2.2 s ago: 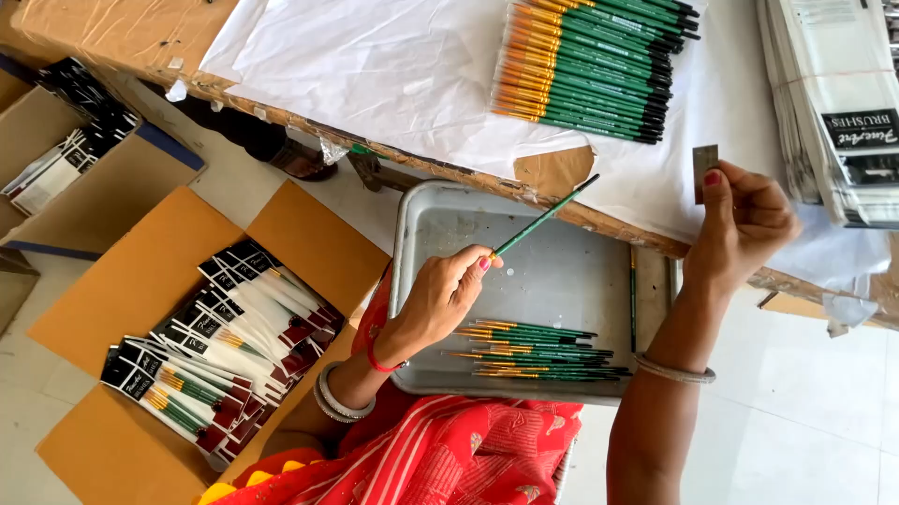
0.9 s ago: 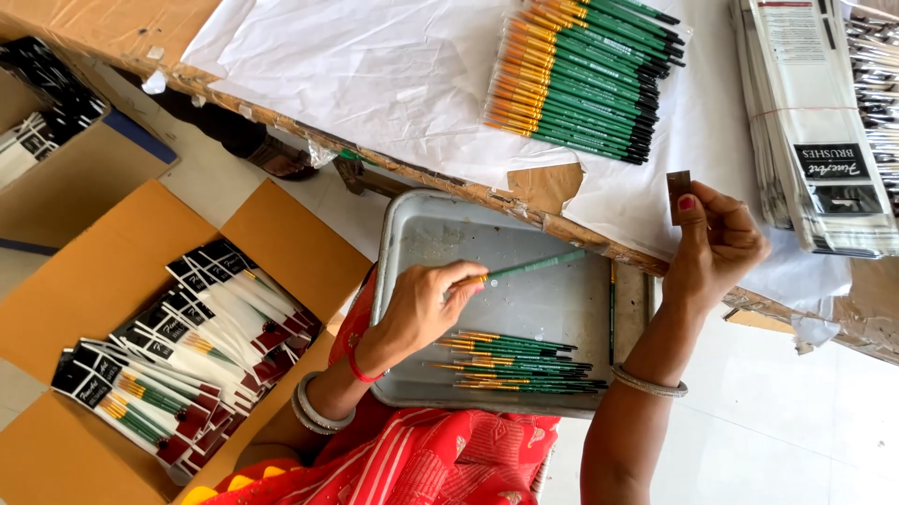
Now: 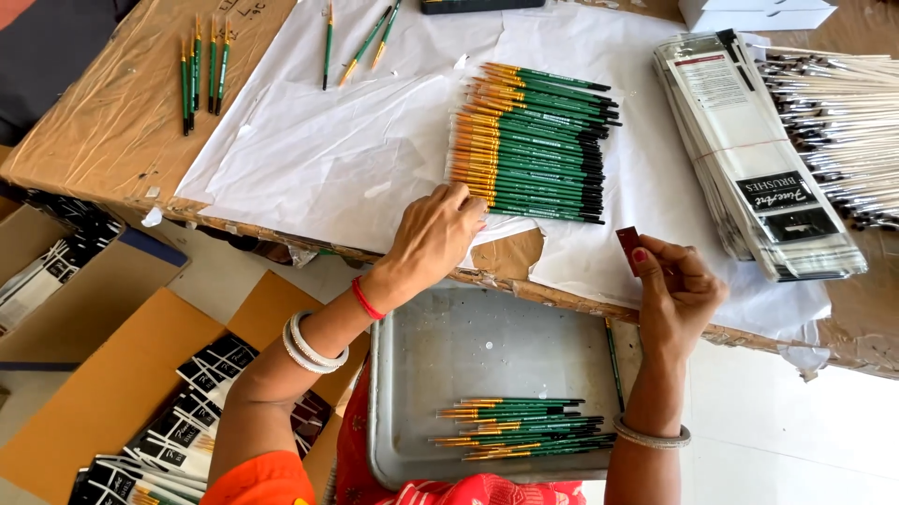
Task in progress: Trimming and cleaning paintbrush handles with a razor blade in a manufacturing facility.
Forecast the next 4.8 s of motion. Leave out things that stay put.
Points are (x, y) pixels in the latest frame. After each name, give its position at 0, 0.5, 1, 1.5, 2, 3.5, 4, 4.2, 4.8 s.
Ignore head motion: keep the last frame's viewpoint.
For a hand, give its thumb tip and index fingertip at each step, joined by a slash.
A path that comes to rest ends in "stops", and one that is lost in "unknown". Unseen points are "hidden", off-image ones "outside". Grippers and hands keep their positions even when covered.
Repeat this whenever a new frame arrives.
razor blade: (631, 248) (632, 249) (639, 248) (653, 253) (660, 330) (614, 331) (561, 252) stops
green paintbrush: (531, 215) (529, 224) (558, 252) (531, 258) (562, 237) (565, 270) stops
left hand: (481, 222)/(477, 208) (480, 221)/(484, 219) (512, 282)/(503, 281) (498, 288)/(502, 273) (532, 248)/(537, 237) (534, 276)/(534, 267) stops
right hand: (639, 250)/(646, 239) (640, 251)/(647, 239) (644, 248)/(653, 238) (660, 265)/(666, 251) (690, 348)/(674, 325) (626, 344)/(632, 332) (566, 264)/(571, 254) stops

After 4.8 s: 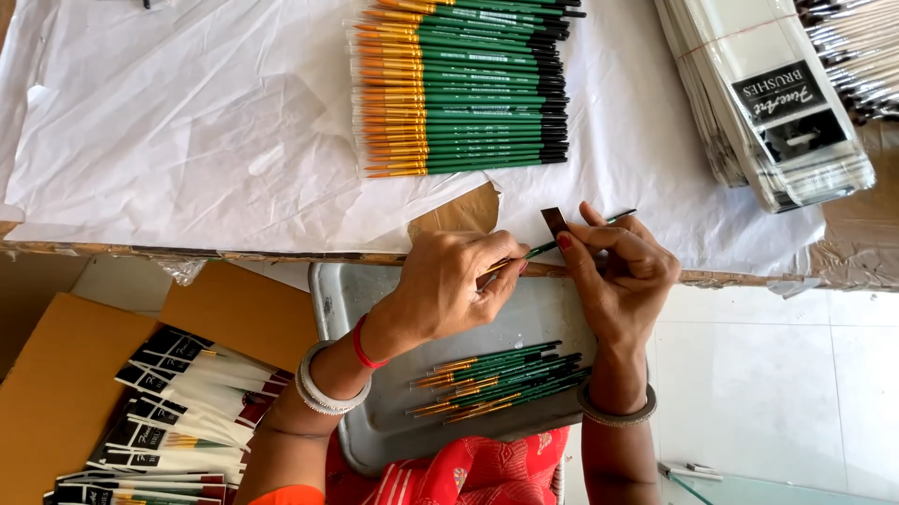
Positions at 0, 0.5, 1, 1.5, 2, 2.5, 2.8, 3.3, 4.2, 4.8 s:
razor blade: (556, 224) (569, 219) (687, 209) (703, 184) (708, 196) (699, 190) (702, 175) (701, 184) (693, 200) (685, 206)
green paintbrush: (553, 244) (556, 247) (563, 247) (570, 240) (585, 253) (546, 353) hidden hidden hidden hidden
green paintbrush: (466, 168) (466, 168) (466, 168) (466, 168) (466, 168) (466, 168) (466, 168) (477, 175) (552, 241) (554, 222)
left hand: (524, 265)/(518, 258) (525, 265)/(518, 262) (524, 265)/(524, 258) (523, 251)/(521, 250) (514, 258)/(517, 257) (505, 338)/(518, 321) (399, 235)/(411, 214) (419, 200)/(415, 187) (519, 274)/(503, 270) (522, 250)/(508, 248)
right hand: (565, 232)/(572, 225) (573, 229)/(578, 221) (690, 221)/(698, 225) (714, 185)/(722, 184) (720, 194)/(726, 190) (708, 185)/(712, 178) (710, 175)/(720, 168) (709, 183)/(719, 174) (700, 204)/(707, 198) (691, 209)/(701, 206)

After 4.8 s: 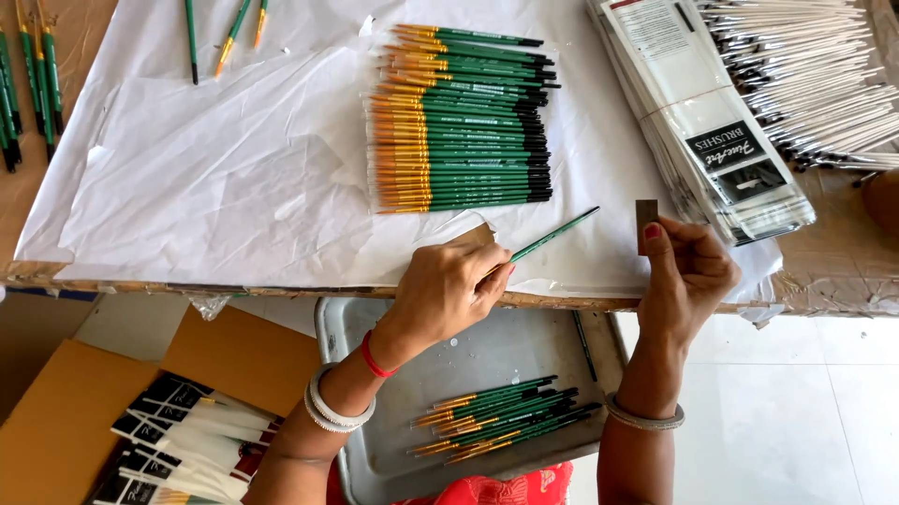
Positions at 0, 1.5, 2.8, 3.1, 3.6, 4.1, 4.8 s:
razor blade: (646, 224) (521, 236) (536, 223) (526, 230) stops
green paintbrush: (537, 244) (527, 247) (533, 245) (532, 247) (533, 248) (531, 252) (559, 264)
left hand: (510, 267)/(498, 265) (508, 265)/(490, 270) (511, 265)/(495, 266) (509, 266)/(495, 266) (510, 268)/(495, 268) (510, 269)/(496, 270) (518, 286)/(504, 281)
right hand: (651, 227)/(659, 223) (532, 241)/(533, 230) (544, 233)/(548, 226) (535, 240)/(540, 229) (531, 238)/(537, 226) stops

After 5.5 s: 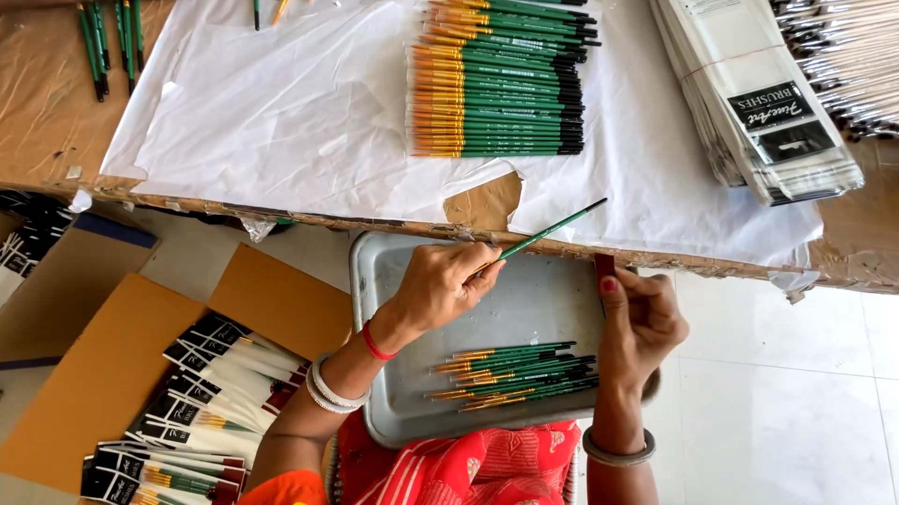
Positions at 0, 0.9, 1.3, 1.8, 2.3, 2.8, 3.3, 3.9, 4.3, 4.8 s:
razor blade: (605, 271) (539, 234) (573, 220) (533, 236) (532, 236) (529, 237) (531, 236) (584, 228) (594, 211) (559, 208)
green paintbrush: (537, 236) (530, 242) (531, 245) (522, 252) (522, 255) (521, 257) (521, 256) (441, 233) (479, 142) (519, 236)
left hand: (500, 266)/(492, 256) (493, 265)/(476, 282) (496, 273)/(487, 275) (492, 284)/(481, 280) (493, 289)/(485, 281) (493, 291)/(486, 283) (494, 292)/(486, 284) (427, 258)/(423, 267) (439, 191)/(427, 193) (493, 273)/(475, 281)
right hand: (612, 282)/(619, 284) (543, 247)/(544, 240) (575, 233)/(580, 227) (543, 243)/(546, 235) (541, 241)/(545, 230) (535, 245)/(541, 234) (537, 244)/(544, 235) (594, 238)/(593, 245) (605, 217)/(609, 214) (569, 214)/(575, 215)

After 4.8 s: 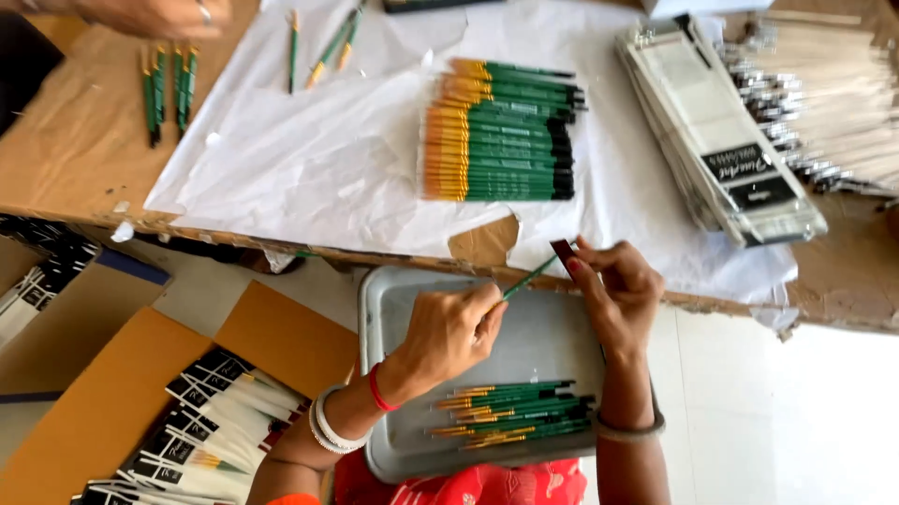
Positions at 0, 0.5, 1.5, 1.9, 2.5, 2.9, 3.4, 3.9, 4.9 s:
razor blade: (565, 254) (536, 273) (531, 273) (533, 272) (532, 271) (538, 267) (532, 271) stops
right hand: (574, 260)/(579, 260) (544, 282)/(545, 272) (541, 282)/(544, 270) (542, 280)/(544, 266) (540, 280)/(542, 267) (549, 271)/(549, 262) (541, 277)/(543, 265) stops

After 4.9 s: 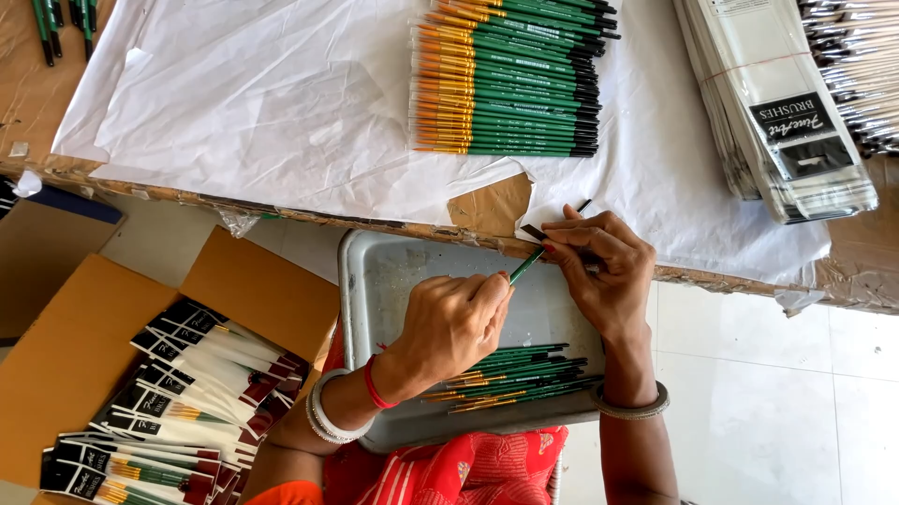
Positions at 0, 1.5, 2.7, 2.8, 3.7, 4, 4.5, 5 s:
razor blade: (535, 234) (535, 229) (523, 248) (523, 249) (521, 245) (520, 249) (523, 247) (516, 261)
green paintbrush: (531, 260) (530, 258) (513, 276) (512, 276) (513, 275) (513, 278) (510, 280) (503, 279)
left hand: (506, 292)/(497, 292) (504, 291)/(496, 291) (485, 309)/(477, 304) (484, 309)/(477, 302) (486, 311)/(477, 308) (486, 310)/(476, 311) (485, 312)/(475, 313) (479, 310)/(466, 309)
right hand: (545, 239)/(548, 228) (551, 230)/(552, 221) (532, 257)/(532, 240) (531, 258)/(529, 240) (530, 257)/(535, 245) (528, 258)/(533, 242) (534, 252)/(539, 240) (524, 266)/(529, 259)

